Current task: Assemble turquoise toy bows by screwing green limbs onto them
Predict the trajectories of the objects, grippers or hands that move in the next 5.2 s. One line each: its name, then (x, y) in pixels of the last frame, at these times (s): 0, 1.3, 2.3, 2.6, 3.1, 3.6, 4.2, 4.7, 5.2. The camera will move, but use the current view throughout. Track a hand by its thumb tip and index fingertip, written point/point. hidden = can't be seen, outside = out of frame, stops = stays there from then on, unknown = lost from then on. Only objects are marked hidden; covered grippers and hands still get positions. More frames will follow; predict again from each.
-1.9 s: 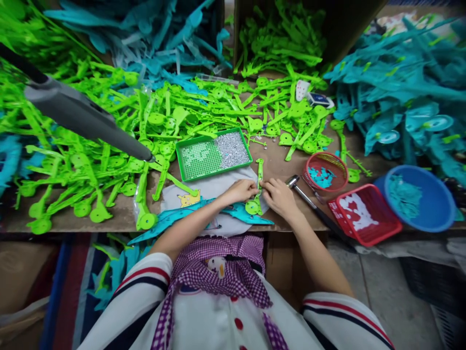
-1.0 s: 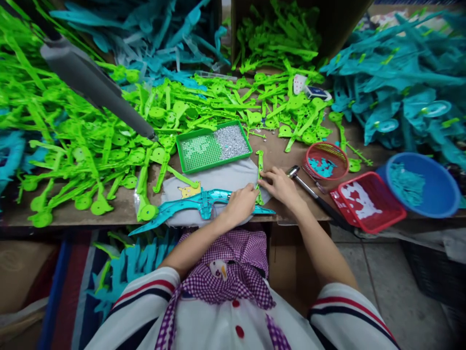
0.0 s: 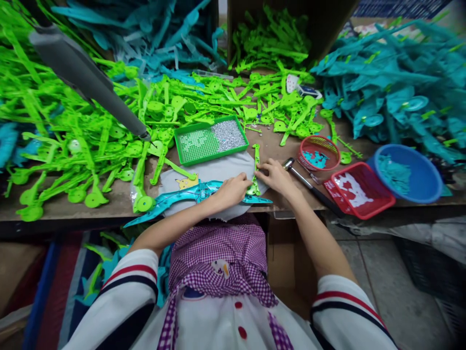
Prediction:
turquoise toy bow body: (201, 191) (203, 200) (204, 202) (203, 202) (203, 194) (203, 197) (204, 197) (203, 199) (204, 201)
left hand: (245, 187)/(251, 187) (234, 183)/(251, 187) (232, 186)/(241, 188) (230, 187)/(236, 191) (228, 184)/(236, 192) (229, 183)/(238, 183) (228, 185)/(234, 192) (226, 184)/(233, 192) (238, 182)/(246, 179)
right hand: (254, 171)/(254, 167) (250, 183)/(247, 185) (253, 194)/(246, 186) (253, 193)/(246, 188) (253, 193)/(246, 188) (252, 193)/(246, 185) (245, 201)/(237, 191) (244, 201)/(236, 190) (277, 178)/(269, 171)

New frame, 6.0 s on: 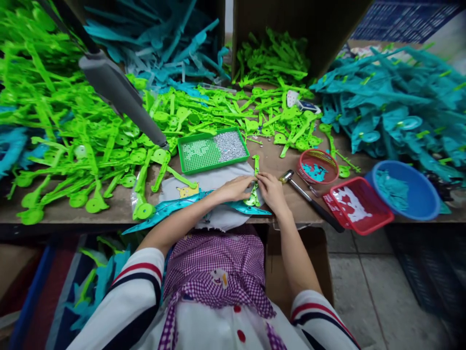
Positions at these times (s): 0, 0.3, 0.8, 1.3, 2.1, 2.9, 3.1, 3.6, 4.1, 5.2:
right hand: (258, 180)/(253, 175) (260, 179)/(254, 175) (262, 177)/(254, 174) (263, 181)/(254, 174) (266, 175)/(259, 176) (264, 174)/(255, 175) (268, 177)/(258, 177) (264, 181)/(255, 178) (265, 177)/(254, 176) (227, 90)/(226, 88)

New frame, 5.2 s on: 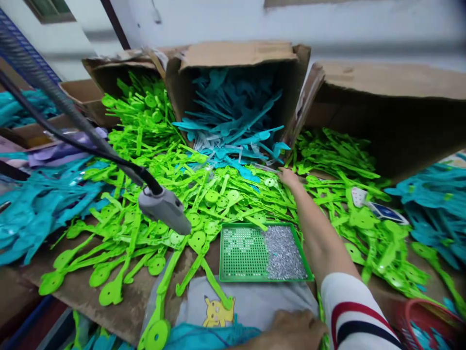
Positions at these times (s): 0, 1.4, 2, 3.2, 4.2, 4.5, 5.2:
green limb base half: (323, 321) (325, 332) (325, 331) (327, 334) (325, 331) stops
clear plastic limb insert: (268, 169) outside outside (341, 345) (337, 337) stops

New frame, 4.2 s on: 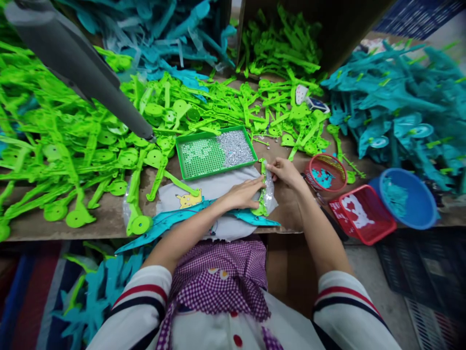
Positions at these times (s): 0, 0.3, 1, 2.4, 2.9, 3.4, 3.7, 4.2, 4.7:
clear plastic limb insert: (269, 188) (268, 187) (267, 188) (274, 198) (272, 195) stops
green limb cover half: hidden hidden hidden hidden hidden hidden (241, 107) (293, 130) (266, 193)
right hand: (263, 165)/(269, 169) (259, 167)/(272, 172) (273, 172)/(261, 163) (261, 171)/(257, 166) (260, 129)/(258, 127) (243, 107)/(241, 108) (232, 108)/(234, 109) (267, 122)/(270, 123) (272, 189)/(265, 187)

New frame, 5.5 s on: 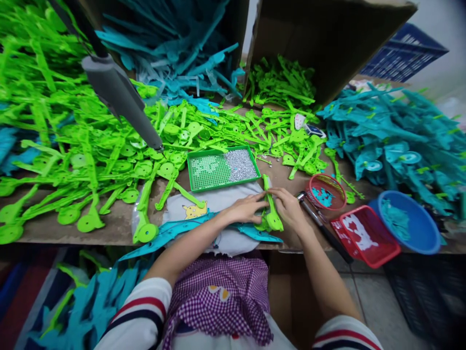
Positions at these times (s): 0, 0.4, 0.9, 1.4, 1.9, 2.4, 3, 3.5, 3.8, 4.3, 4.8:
left hand: (259, 221)/(270, 207) (260, 220)/(271, 208) (263, 221)/(270, 196) (259, 214)/(268, 206) (265, 224)/(267, 209) (267, 222)/(267, 210) (266, 221)/(264, 212) (269, 228)/(264, 213) (261, 215)/(261, 217) (255, 227)/(254, 226) (259, 219)/(261, 213)
right hand: (276, 198)/(264, 194) (269, 193)/(268, 188) (270, 192)/(270, 192) (270, 191)/(269, 191) (269, 191)/(271, 192) (266, 184)/(262, 175) stops

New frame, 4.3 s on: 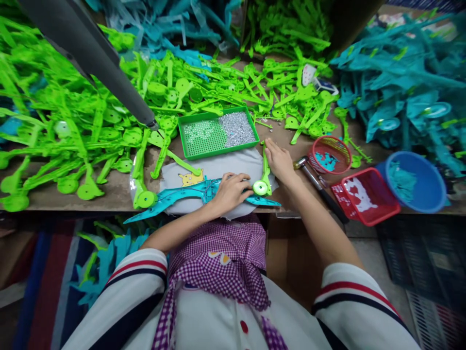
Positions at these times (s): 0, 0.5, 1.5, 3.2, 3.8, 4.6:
green limb cover half: (266, 172) (266, 172) (267, 170) (265, 171) (262, 188) (266, 172)
left hand: (253, 192)/(252, 191) (256, 183)/(258, 178) (266, 190)/(264, 173) (261, 187)/(260, 182) (265, 182)/(262, 181) (264, 186)/(258, 186)
right hand: (266, 149)/(263, 140) (265, 150)/(262, 140) (271, 146)/(268, 138) (269, 158)/(267, 169) (211, 118)/(210, 117) (267, 150)/(265, 144)

